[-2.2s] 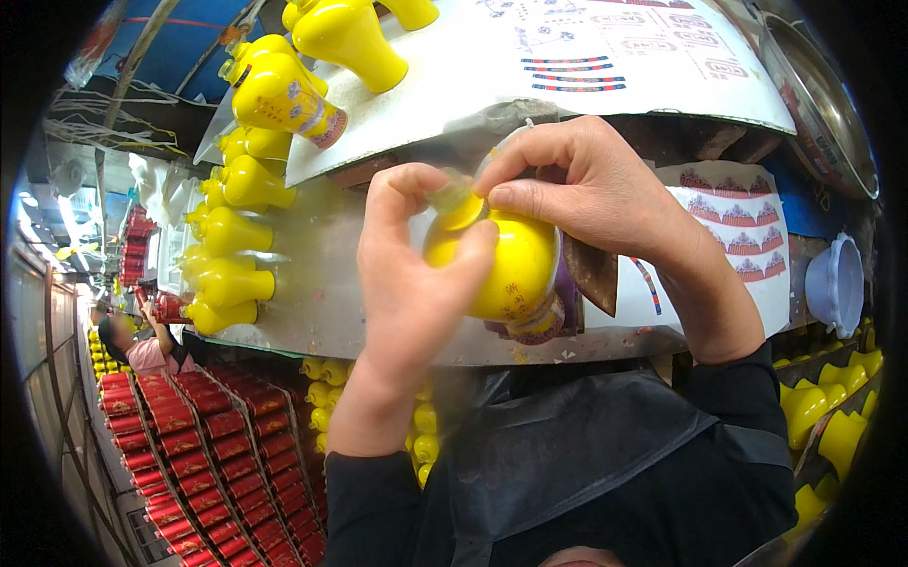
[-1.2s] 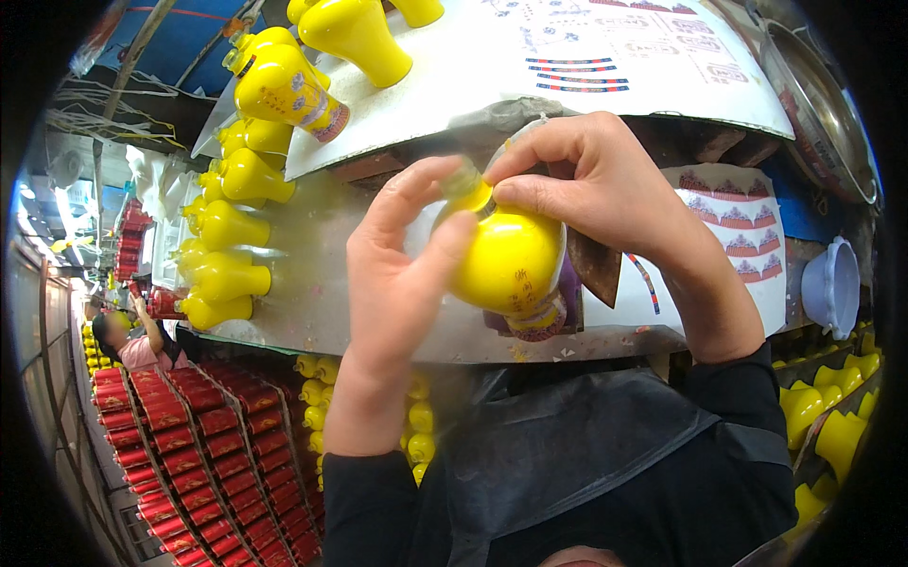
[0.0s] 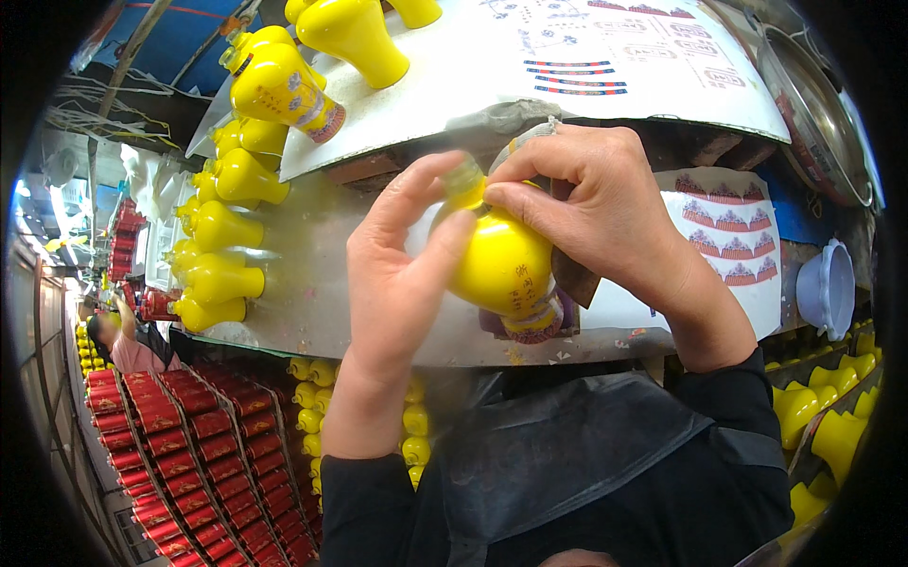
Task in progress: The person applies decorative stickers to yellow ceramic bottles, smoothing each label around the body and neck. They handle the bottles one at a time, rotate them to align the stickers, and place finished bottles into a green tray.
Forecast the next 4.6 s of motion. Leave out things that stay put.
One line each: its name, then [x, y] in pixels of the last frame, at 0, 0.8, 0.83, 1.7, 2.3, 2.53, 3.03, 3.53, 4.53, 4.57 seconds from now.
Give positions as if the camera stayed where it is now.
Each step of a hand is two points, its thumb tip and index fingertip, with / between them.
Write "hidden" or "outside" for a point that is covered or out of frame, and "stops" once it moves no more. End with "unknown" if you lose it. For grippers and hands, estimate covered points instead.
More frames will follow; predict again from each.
yellow bottle with decals: [502, 261] [506, 259] [506, 259] [510, 263] [510, 259] [507, 261] [509, 263] [509, 264] [503, 289] [503, 286]
brown flat scraper: [576, 281] [590, 265] [590, 265] [598, 265] [599, 273] [588, 278] [593, 279] [598, 284] [587, 345] [589, 343]
left hand: [466, 219]/[457, 164] [472, 221]/[457, 162] [472, 221]/[457, 161] [475, 221]/[457, 166] [472, 219]/[462, 164] [469, 216]/[463, 161] [469, 217]/[463, 161] [471, 214]/[464, 160] [470, 213]/[462, 192] [472, 216]/[463, 197]
right hand: [498, 191]/[500, 177] [499, 191]/[494, 180] [499, 191]/[494, 180] [501, 196]/[499, 182] [504, 194]/[500, 168] [501, 195]/[509, 171] [508, 196]/[506, 177] [504, 201]/[510, 179] [535, 229]/[511, 210] [536, 228]/[513, 208]

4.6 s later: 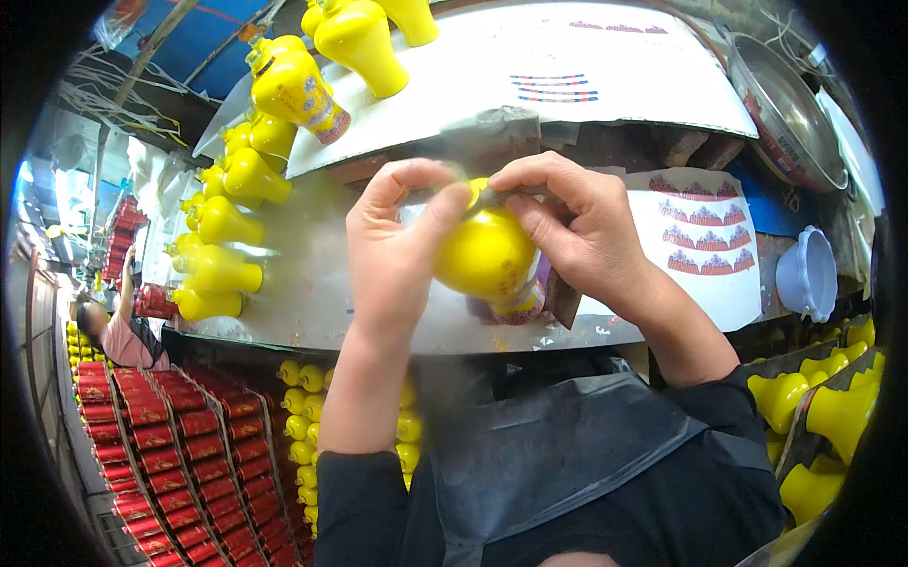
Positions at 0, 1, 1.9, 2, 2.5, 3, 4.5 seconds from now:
yellow bottle with decals: [487, 249] [487, 274] [486, 265] [489, 270] [484, 243] [485, 255] [481, 265]
brown flat scraper: [565, 299] [550, 364] [531, 358] [529, 358] [517, 384] hidden [583, 321]
left hand: [461, 189]/[453, 175] [448, 223]/[435, 212] [458, 221]/[450, 213] [463, 227]/[455, 219] [454, 210]/[444, 189] [472, 227]/[463, 213] [462, 251]/[463, 214]
right hand: [514, 200]/[494, 182] [514, 254]/[501, 218] [521, 252]/[494, 183] [517, 251]/[492, 184] [499, 293]/[486, 230] [519, 307]/[489, 296] [530, 228]/[494, 193]

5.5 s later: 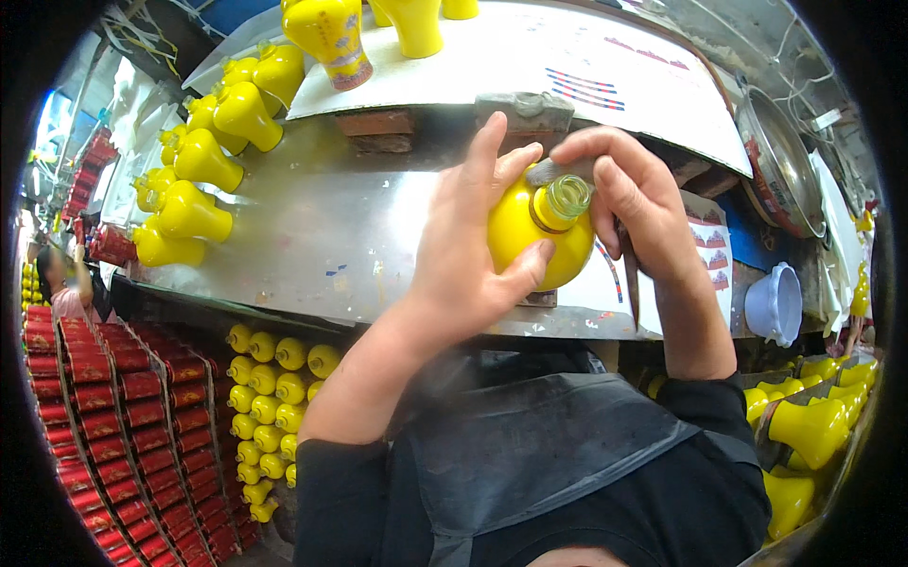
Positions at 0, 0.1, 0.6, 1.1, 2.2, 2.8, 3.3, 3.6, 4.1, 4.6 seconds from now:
yellow bottle with decals: [542, 235] [540, 229] [552, 231] [617, 216] [786, 289] [755, 240] [719, 207] [737, 224] [733, 243] [501, 532]
brown flat scraper: [631, 281] [621, 295] [607, 314] [593, 331] hidden hidden [571, 334] [572, 336] [575, 340] [579, 345]
left hand: [533, 249]/[491, 119] [532, 249]/[492, 120] [497, 225]/[510, 138] [494, 230]/[515, 159] [529, 181]/[482, 182] [503, 183]/[447, 192] [500, 197]/[427, 191] [535, 193]/[432, 189] [467, 193]/[422, 207] [385, 317]/[370, 310]
right hand: [600, 171]/[560, 167] [606, 193]/[575, 180] [538, 287]/[536, 263] [584, 254]/[577, 215] [526, 295]/[519, 270] [531, 275]/[535, 232] [512, 218]/[484, 169] [508, 294]/[509, 258] [513, 285]/[517, 240] [418, 315]/[390, 279]

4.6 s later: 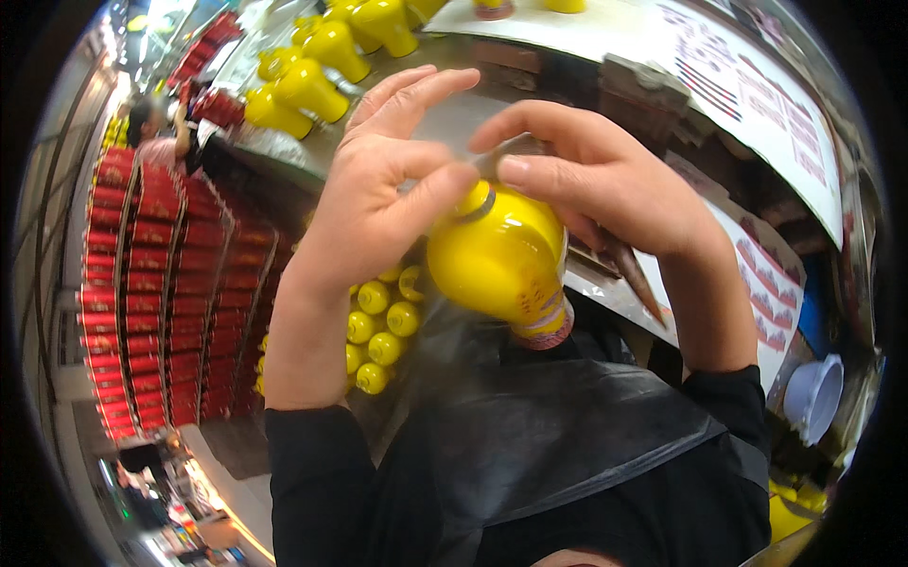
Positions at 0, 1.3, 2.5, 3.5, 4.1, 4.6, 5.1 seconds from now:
yellow bottle with decals: [497, 255] [276, 323] [349, 411] [345, 399] [345, 399] [345, 399] hidden
green plastic tray sheet: hidden [321, 209] [321, 209] [303, 206] [263, 189] [285, 284] [311, 323]
brown flat scraper: [634, 276] [407, 309] [564, 194] [570, 272] [658, 275] [650, 274] [658, 257]
left hand: [466, 180]/[454, 179] [273, 295]/[282, 295] [358, 416]/[359, 422] [371, 250]/[343, 241] [311, 205]/[307, 208] [249, 377]/[254, 362] [331, 448]/[331, 432]
right hand: [496, 175]/[482, 153] [342, 279]/[357, 289] [505, 148]/[511, 169] [519, 190]/[524, 217] [617, 208]/[607, 230] [609, 203]/[598, 223] [619, 192]/[608, 213]

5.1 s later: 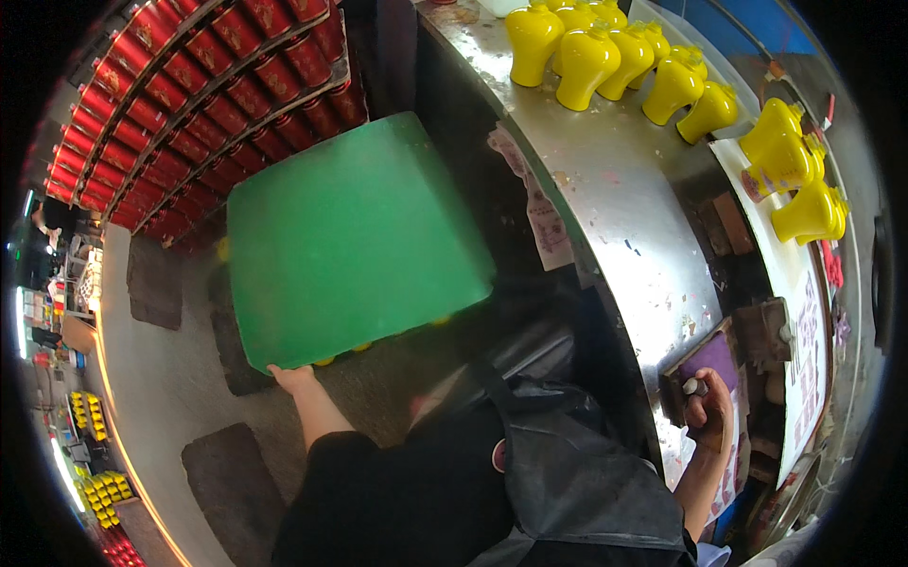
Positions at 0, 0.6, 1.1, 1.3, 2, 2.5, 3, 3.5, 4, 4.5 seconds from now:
plain yellow bottle: [585, 67] [585, 67] [585, 67] [585, 67] [626, 103] [743, 349] [735, 354] stops
green plastic tray sheet: [355, 241] [369, 250] [413, 222] stops
brown flat scraper: [707, 428] [708, 429] [700, 427] [693, 415] [704, 415] [716, 436] [710, 417] [716, 416] [711, 419] [708, 427]
left hand: [268, 368]/[276, 351] [386, 330]/[399, 332] [398, 278]/[399, 282] [511, 159]/[494, 138] [628, 94]/[629, 71] [793, 308]/[787, 300] [744, 352]/[742, 313] [749, 365]/[750, 317] [744, 372]/[742, 331] [735, 367]/[745, 310]
right hand: [717, 372]/[700, 377] [716, 369]/[702, 372] [734, 373]/[704, 380] [714, 378]/[691, 389] [711, 387]/[710, 386] [740, 386]/[755, 361] [734, 383]/[757, 373] [735, 386]/[764, 374] [738, 381]/[754, 368] [734, 387]/[742, 371]

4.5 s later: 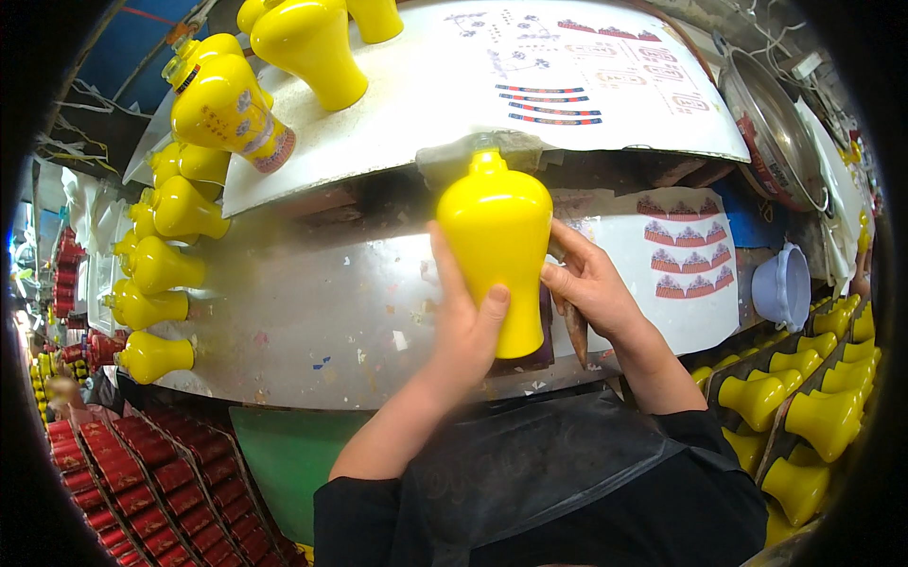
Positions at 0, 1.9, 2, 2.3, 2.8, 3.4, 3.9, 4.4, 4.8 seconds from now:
plain yellow bottle: [497, 248] [474, 252] [475, 250] [475, 245] [479, 238] [478, 236] [493, 245] stops
brown flat scraper: [576, 329] [784, 171] [787, 166] [792, 206] hidden hidden [679, 388] [652, 386] [639, 372]
red and purple patterned decal strip: [695, 288] [695, 288] [695, 288] [695, 288] [698, 288] [693, 306] [675, 311] [617, 310] [555, 336]
left hand: [501, 283]/[427, 224] [470, 298]/[423, 242] [470, 299]/[423, 242] [464, 291]/[409, 233] [471, 278]/[433, 224] [469, 279]/[419, 228] [620, 346]/[626, 328] [602, 312]/[601, 298] [525, 326]/[520, 307]
right hand: [541, 269]/[536, 213] [770, 143]/[772, 153] [771, 138]/[775, 152] [779, 169]/[777, 181] [673, 311]/[669, 288] [652, 360]/[661, 337] [682, 328]/[660, 311] [629, 333]/[618, 264] [580, 350]/[577, 342]

